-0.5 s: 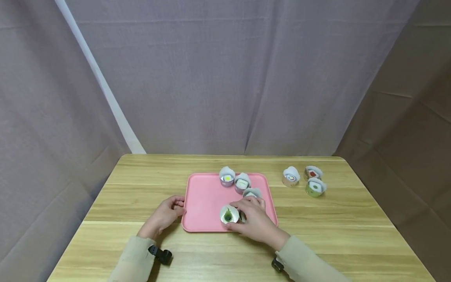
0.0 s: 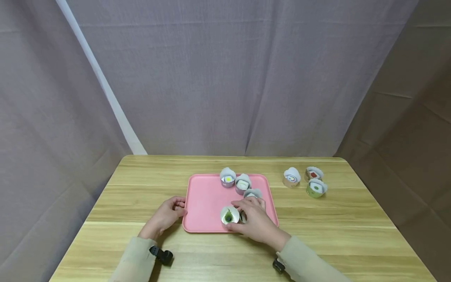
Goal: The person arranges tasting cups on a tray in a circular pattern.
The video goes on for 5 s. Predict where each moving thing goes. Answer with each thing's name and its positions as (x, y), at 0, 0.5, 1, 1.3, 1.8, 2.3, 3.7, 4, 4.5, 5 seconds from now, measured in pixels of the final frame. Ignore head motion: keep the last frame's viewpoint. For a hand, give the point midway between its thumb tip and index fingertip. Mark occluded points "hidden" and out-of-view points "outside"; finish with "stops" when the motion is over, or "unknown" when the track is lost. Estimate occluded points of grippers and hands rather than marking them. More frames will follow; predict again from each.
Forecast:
green cup with green-centered sushi: (316, 188) (316, 188) (316, 188) (316, 188) (316, 188) (316, 188) (316, 188) (317, 189) (313, 191) (281, 185)
right hand: (237, 213) (253, 202) (239, 217) (237, 216) (256, 198) (300, 183) (318, 188) (319, 189) (314, 191) (283, 184)

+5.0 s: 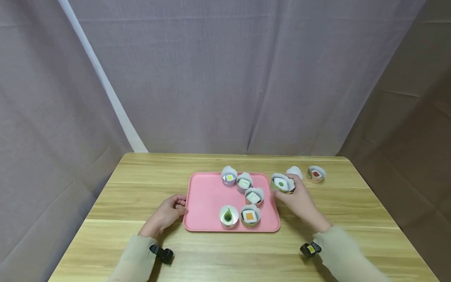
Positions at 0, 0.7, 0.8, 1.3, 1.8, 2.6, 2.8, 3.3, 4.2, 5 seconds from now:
green cup with green-centered sushi: (283, 184) (220, 196) (217, 197) (211, 204) (213, 207) (215, 209) (215, 209) (215, 209) (212, 210) (211, 210)
right hand: (285, 184) (225, 196) (222, 198) (218, 203) (216, 204) (220, 200) (227, 191) (221, 205) (218, 207) (238, 190)

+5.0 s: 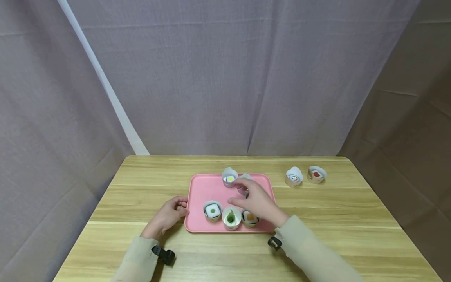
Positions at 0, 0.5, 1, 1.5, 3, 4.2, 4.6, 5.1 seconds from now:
right hand: (238, 190) (285, 171) (303, 170) (299, 174) (298, 179) (295, 179) stops

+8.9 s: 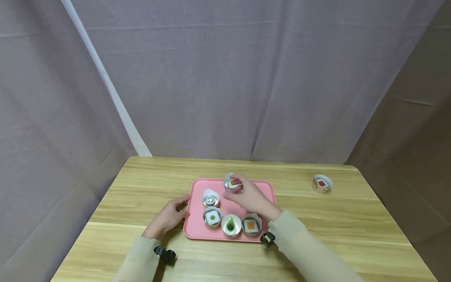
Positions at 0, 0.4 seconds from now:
right hand: (234, 185) (256, 181)

